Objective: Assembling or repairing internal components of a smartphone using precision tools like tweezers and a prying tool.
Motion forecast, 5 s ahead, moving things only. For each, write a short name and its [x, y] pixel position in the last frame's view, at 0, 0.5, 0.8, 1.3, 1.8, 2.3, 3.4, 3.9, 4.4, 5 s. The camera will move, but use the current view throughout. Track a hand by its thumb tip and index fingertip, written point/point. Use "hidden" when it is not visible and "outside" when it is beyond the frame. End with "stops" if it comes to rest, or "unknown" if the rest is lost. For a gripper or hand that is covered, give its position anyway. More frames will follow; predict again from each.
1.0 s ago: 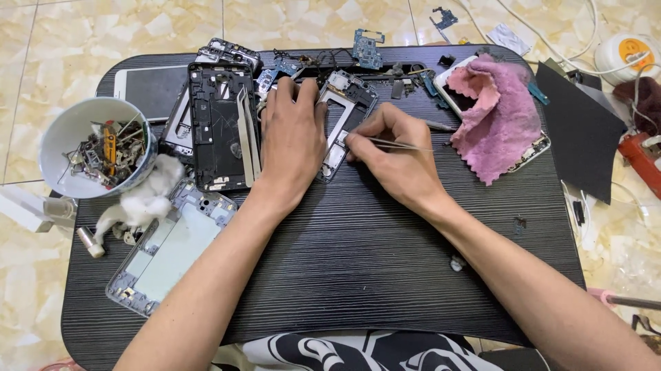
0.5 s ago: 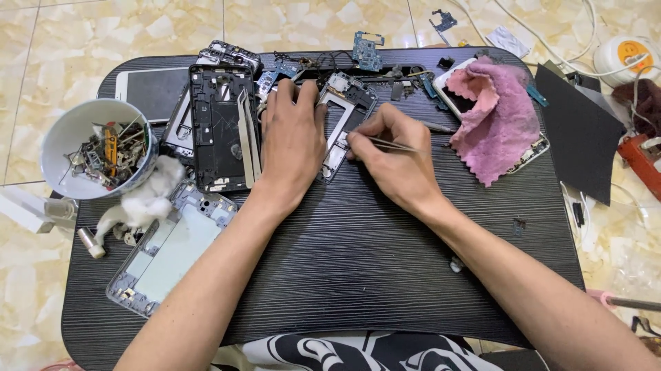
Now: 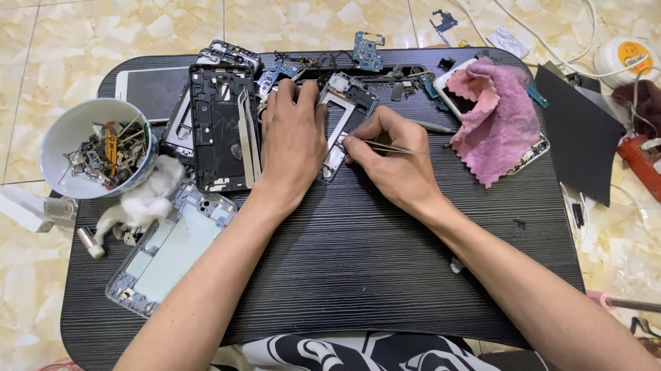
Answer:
gray phone midframe with rectangular opening: [338, 127] [338, 127] [338, 127] [338, 127] [338, 127] [338, 127] [351, 134] [356, 112] [354, 112] [357, 119]
silver metal tweezers: [386, 146] [383, 147] [380, 143] [383, 142] [387, 145] [380, 145] [423, 123] [421, 133] [411, 147] [429, 148]
left hand: [322, 102]/[316, 108] [322, 101]/[317, 108] [321, 102]/[317, 106] [322, 102]/[317, 108] [321, 102]/[317, 108] [322, 102]/[317, 108] [344, 109]/[341, 99] [294, 81]/[328, 75] [289, 73]/[324, 75] [322, 96]/[349, 93]
right hand: [351, 142]/[353, 142] [348, 142]/[350, 145] [348, 140]/[350, 144] [352, 139]/[353, 141] [351, 142]/[353, 143] [352, 142]/[355, 143] [380, 111]/[397, 91] [398, 115]/[410, 99] [374, 127]/[376, 115] [386, 132]/[395, 133]

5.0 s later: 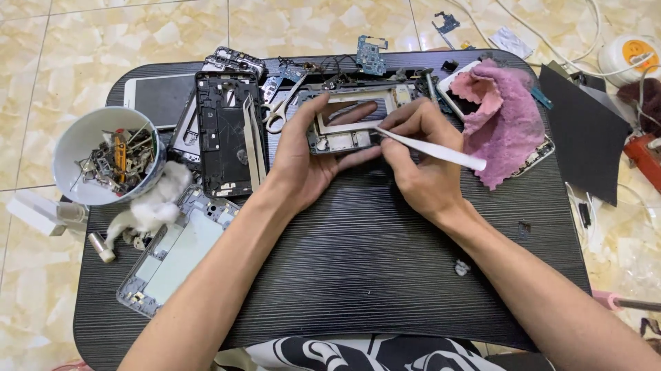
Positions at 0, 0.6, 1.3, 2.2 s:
gray phone midframe with rectangular opening: [356, 118] [358, 101] [358, 109] [357, 112]
silver metal tweezers: [429, 147] [414, 133] [407, 134] [404, 136]
left hand: [322, 96]/[349, 92] [316, 105]/[326, 100] [326, 112]/[318, 89] [325, 115]/[318, 93]
right hand: [385, 131]/[395, 132] [371, 131]/[383, 118] [362, 125]/[378, 127] [362, 128]/[375, 132]

